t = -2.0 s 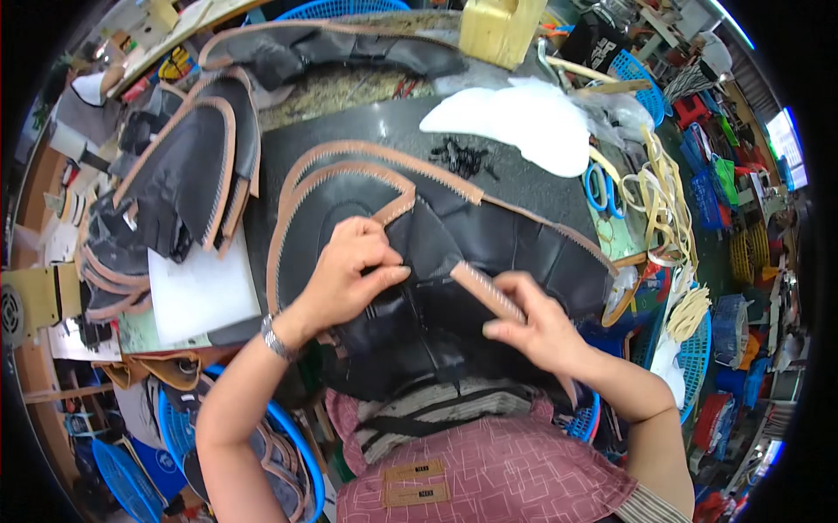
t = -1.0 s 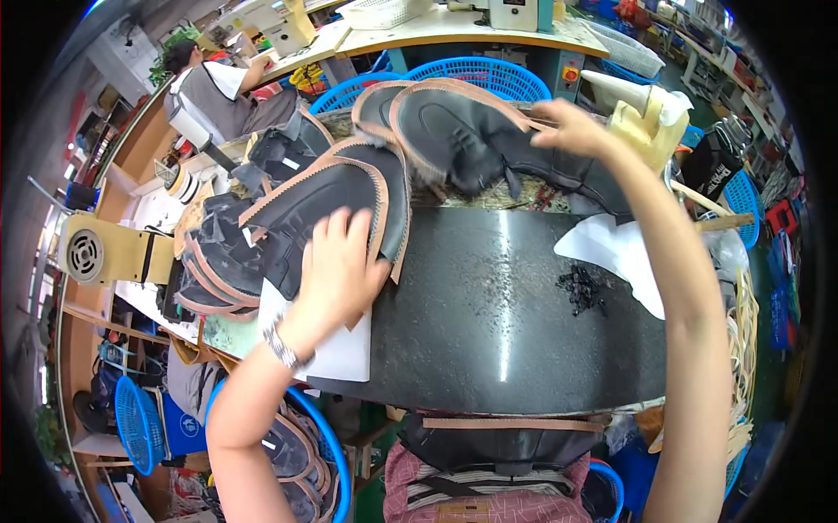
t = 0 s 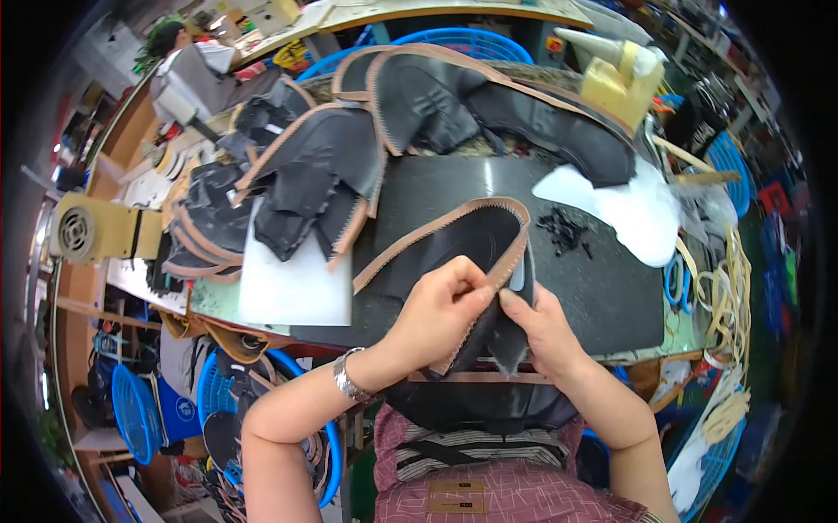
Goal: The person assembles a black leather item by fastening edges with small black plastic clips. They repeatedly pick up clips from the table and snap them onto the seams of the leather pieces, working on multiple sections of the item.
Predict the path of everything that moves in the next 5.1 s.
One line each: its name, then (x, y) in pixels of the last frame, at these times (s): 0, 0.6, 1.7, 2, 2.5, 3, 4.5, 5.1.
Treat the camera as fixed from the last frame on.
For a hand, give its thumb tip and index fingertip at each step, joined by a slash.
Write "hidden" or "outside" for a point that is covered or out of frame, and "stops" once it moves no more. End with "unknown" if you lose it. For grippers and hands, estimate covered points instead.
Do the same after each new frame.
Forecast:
black leather toe piece with tan trim: (452, 261) (471, 275) (451, 277) (449, 277) (441, 275) (439, 277) (465, 268) (460, 266)
long black leather heel panel: (478, 399) (478, 399) (478, 399) (478, 399) (478, 399) (471, 393) (530, 372) (516, 373)
small black clip: hidden hidden (533, 311) (513, 312) hidden hidden hidden hidden
left hand: (485, 290)/(478, 292) (510, 348)/(554, 329) (503, 324)/(499, 316) (502, 320)/(502, 318) (517, 324)/(514, 320) (517, 325)/(517, 321) (501, 322)/(494, 321) (501, 326)/(489, 325)
right hand: (501, 293)/(492, 274) (503, 325)/(508, 314) (529, 319)/(532, 286) (510, 321)/(510, 269) (495, 400)/(483, 395) (454, 434)/(446, 424) (514, 350)/(518, 339) (523, 355)/(524, 346)

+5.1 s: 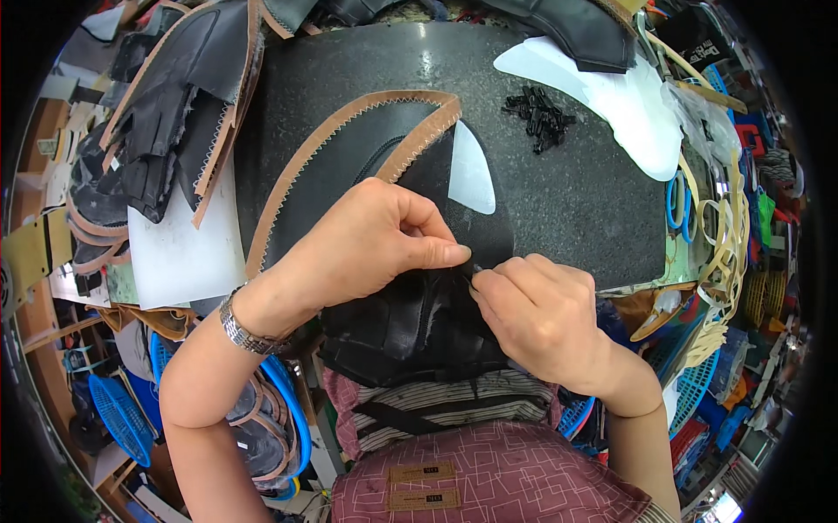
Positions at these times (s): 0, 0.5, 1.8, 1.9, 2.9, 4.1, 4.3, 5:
black leather toe piece with tan trim: (380, 183) (379, 180) (374, 182) (373, 182) (376, 183) (384, 182) (384, 182) (347, 174)
long black leather heel panel: (487, 333) (490, 335) (483, 340) (482, 340) (485, 343) (486, 345) (486, 346) (527, 299)
left hand: (458, 264)/(440, 261) (457, 262)/(445, 255) (457, 242)/(440, 241) (458, 244)/(441, 242) (460, 246)/(438, 249) (461, 245)/(442, 248) (460, 252)/(444, 246) (420, 203)/(409, 140)
right hand: (494, 302)/(496, 293) (481, 294)/(489, 287) (476, 274)/(471, 259) (475, 275)/(470, 261) (474, 280)/(464, 267) (468, 295)/(467, 292) (467, 288)/(468, 284) (537, 259)/(541, 218)

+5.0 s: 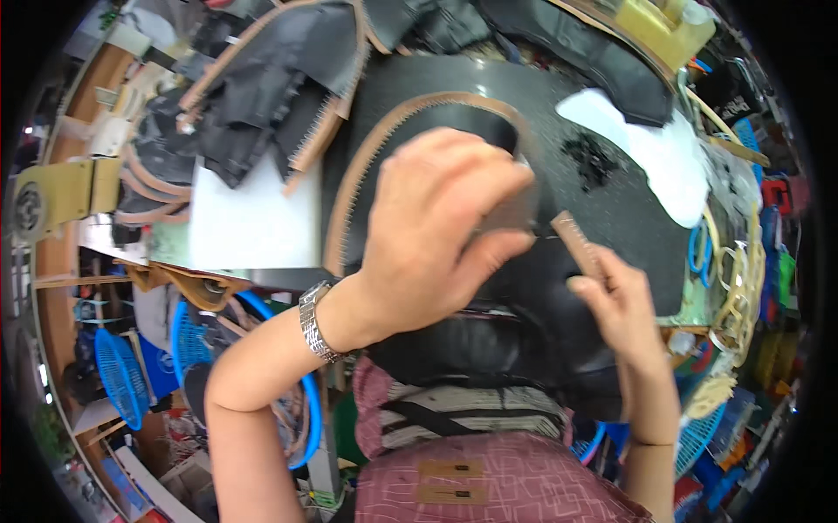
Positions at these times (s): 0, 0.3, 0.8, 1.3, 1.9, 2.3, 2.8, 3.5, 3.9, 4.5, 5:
black leather toe piece with tan trim: (426, 183) (443, 183) (392, 118) stops
black leather toe piece with tan trim: (272, 81) (280, 76) (424, 119) (455, 192) (443, 185) (449, 189) (452, 193) (439, 189) (443, 192) (439, 184) (433, 191)
long black leather heel panel: (563, 314) (585, 284) (629, 291) stops
long black leather heel panel: (471, 350) (471, 350) (471, 350) (471, 350) (471, 350) (471, 350) (471, 350) (471, 350) (471, 350) (471, 350) (510, 346)
small black clip: hidden hidden hidden hidden hidden hidden (597, 181) (528, 250) (528, 254) (532, 264) hidden
left hand: (497, 212)/(503, 161) (347, 116)/(329, 64) (489, 240)/(510, 217) (529, 273)/(519, 267) (463, 212)/(456, 204) (505, 283)/(535, 238) (501, 272)/(502, 260) (512, 267)/(508, 255) (509, 264)/(508, 256) (522, 262)/(518, 258) (537, 259)/(533, 255)
right hand: (575, 280)/(581, 247) (565, 229)/(571, 195) (606, 217)/(561, 189) (548, 274)/(554, 222) (511, 272)/(506, 265) (519, 273)/(518, 265) (607, 191)/(606, 177) (534, 266)/(540, 176) (532, 269)/(551, 168) (529, 275)/(542, 185) (399, 345)/(389, 325)

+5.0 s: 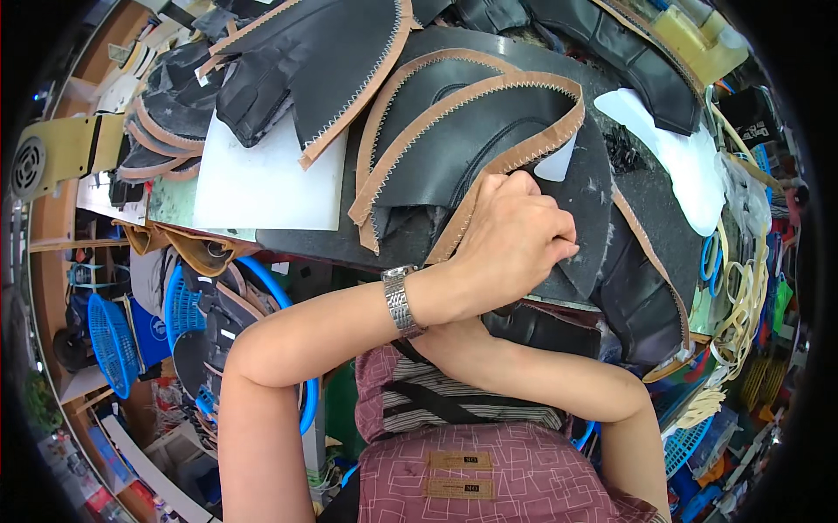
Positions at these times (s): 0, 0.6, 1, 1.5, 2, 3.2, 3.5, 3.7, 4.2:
black leather toe piece with tan trim: (471, 163) (480, 164) (504, 153) (490, 157) (488, 151) stops
long black leather heel panel: (524, 333) (515, 329) (604, 269) (579, 288) (567, 316) stops
left hand: (567, 246)/(562, 242) (557, 219)/(541, 218) (539, 235)/(531, 236) (548, 247)/(532, 240) (551, 207)/(538, 213) (544, 209)/(527, 210) (543, 213)/(525, 213) (541, 219)/(525, 215) (542, 226)/(525, 220)
right hand: (409, 323)/(401, 303) (391, 334)/(390, 322) (612, 239)/(630, 182) (568, 226)/(581, 202) (557, 272)/(572, 262) (555, 255)/(563, 262) (554, 259)/(557, 262) (554, 258)/(558, 262) (557, 248)/(562, 250)

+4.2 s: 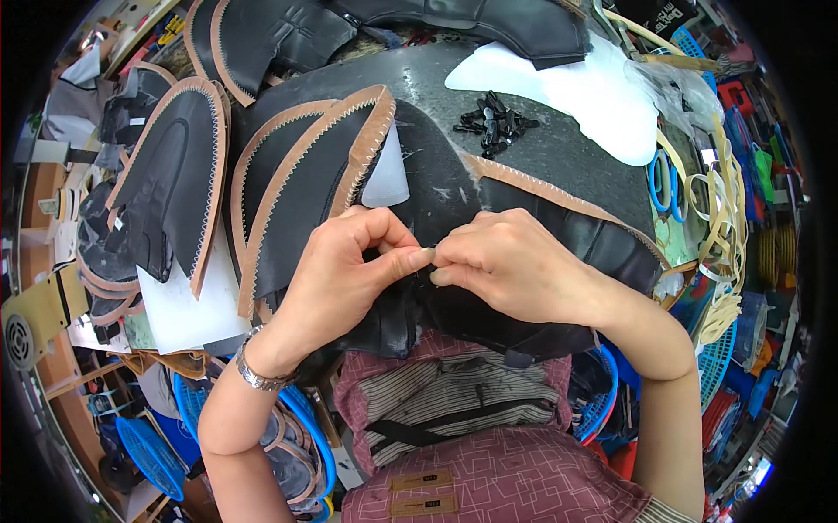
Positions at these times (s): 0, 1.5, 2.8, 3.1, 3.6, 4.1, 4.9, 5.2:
black leather toe piece with tan trim: (272, 148) (272, 148) (272, 148) (272, 148) (272, 148) (272, 148) (272, 148) (254, 196)
black leather toe piece with tan trim: (338, 203) (346, 199) (342, 199) (344, 186) (341, 187) (351, 187) (356, 182) (372, 190)
long black leather heel panel: (583, 235) (583, 235) (583, 235) (583, 235) (583, 235) hidden hidden (609, 364)
long black leather heel panel: (504, 322) (505, 309) (502, 301) (505, 279) (548, 289) (536, 247) (536, 292) (538, 343)
left hand: (421, 255)/(402, 256) (438, 257)/(422, 259) (433, 268)/(420, 264) (429, 231)/(417, 228) (417, 212)/(405, 209) (289, 144)/(249, 97) (355, 284)/(382, 235) (357, 281)/(386, 237)
right hand: (442, 274)/(454, 271) (453, 299)/(444, 286) (451, 306)/(443, 296) (433, 351)/(435, 336) (566, 275)/(574, 256) (531, 180)/(539, 166) (524, 178)/(533, 178) (498, 278)/(488, 202)

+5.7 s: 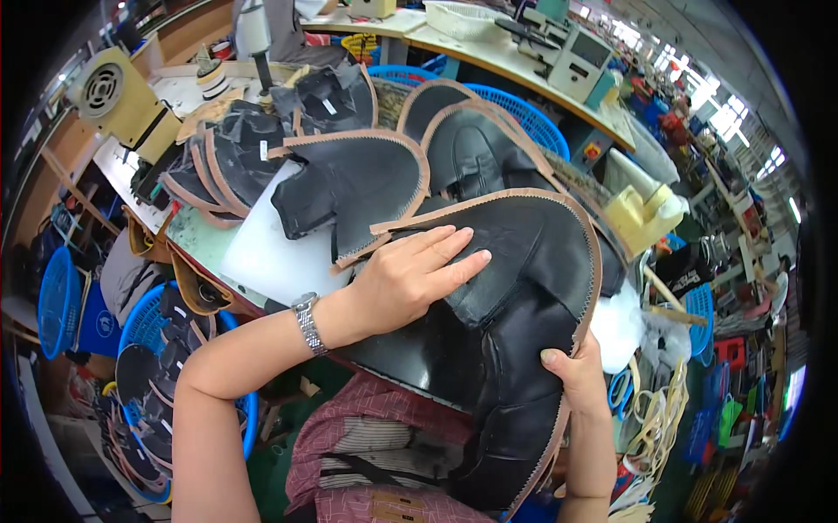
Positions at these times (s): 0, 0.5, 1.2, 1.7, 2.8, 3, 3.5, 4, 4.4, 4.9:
black leather toe piece with tan trim: (504, 255) (505, 124) (467, 141) stops
black leather toe piece with tan trim: (351, 183) (351, 183) (368, 194) (462, 315) (430, 306) (439, 306) (438, 306) (432, 306) (435, 315) (429, 320)
long black leather heel panel: (524, 392) (605, 253) (571, 215) stops
small black clip: hidden hidden hidden hidden hidden (527, 323) (492, 361) (485, 345) (494, 340) (474, 363)
left hand: (438, 274)/(482, 256) (481, 139)/(529, 113) (359, 166)/(353, 167) (507, 412)/(508, 346) (444, 369)/(463, 354) (447, 363)/(462, 356) (445, 364)/(464, 365) (445, 371)/(463, 355) (471, 369)/(468, 360) (463, 373)/(497, 321)
right hand: (540, 356)/(547, 302) (612, 194)/(605, 159) (521, 232)/(516, 215) (496, 374)/(503, 349) (504, 351)/(514, 347) (523, 329)/(534, 324) (492, 362)/(493, 354) (487, 349)/(487, 340) (491, 344)/(494, 338) (475, 366)/(486, 355)

